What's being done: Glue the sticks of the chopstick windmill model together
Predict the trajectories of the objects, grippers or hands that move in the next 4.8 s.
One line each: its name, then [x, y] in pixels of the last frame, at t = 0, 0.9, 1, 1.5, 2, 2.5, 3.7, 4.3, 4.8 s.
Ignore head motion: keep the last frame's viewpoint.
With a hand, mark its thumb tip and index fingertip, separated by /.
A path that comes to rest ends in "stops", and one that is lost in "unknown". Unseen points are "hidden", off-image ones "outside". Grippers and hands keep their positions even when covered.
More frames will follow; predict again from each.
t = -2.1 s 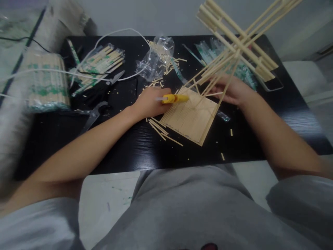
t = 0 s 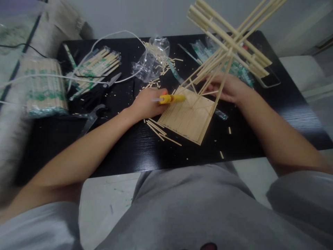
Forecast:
yellow hot glue gun: [170, 99] [171, 99] [171, 99] [172, 98] [173, 98] [173, 98] [173, 98] [167, 102] [163, 102]

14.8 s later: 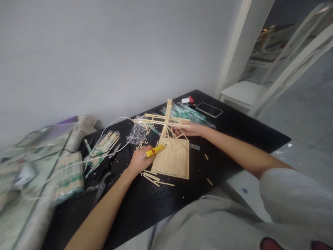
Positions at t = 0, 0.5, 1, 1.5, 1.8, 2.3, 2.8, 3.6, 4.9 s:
yellow hot glue gun: [155, 151] [155, 151] [156, 151] [157, 150] [158, 150] [159, 149] [160, 148] stops
left hand: [153, 153]/[150, 156] [154, 154]/[151, 155] [154, 154]/[152, 155] [156, 153]/[152, 154] [156, 153]/[154, 153] [157, 153]/[155, 153] [156, 153]/[156, 152] stops

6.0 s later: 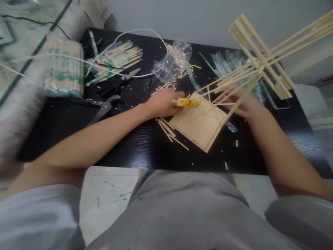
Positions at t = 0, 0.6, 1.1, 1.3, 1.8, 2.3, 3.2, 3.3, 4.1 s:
yellow hot glue gun: [186, 103] [186, 103] [186, 103] [186, 103] [187, 103] [187, 103] [187, 103] [186, 104] [176, 103]
left hand: [177, 107]/[178, 104] [177, 106]/[178, 104] [177, 106]/[178, 104] [177, 106]/[178, 104] [177, 106]/[179, 104] [178, 107]/[179, 104] [177, 107]/[178, 104] [177, 107]/[177, 105] [173, 105]/[170, 105]

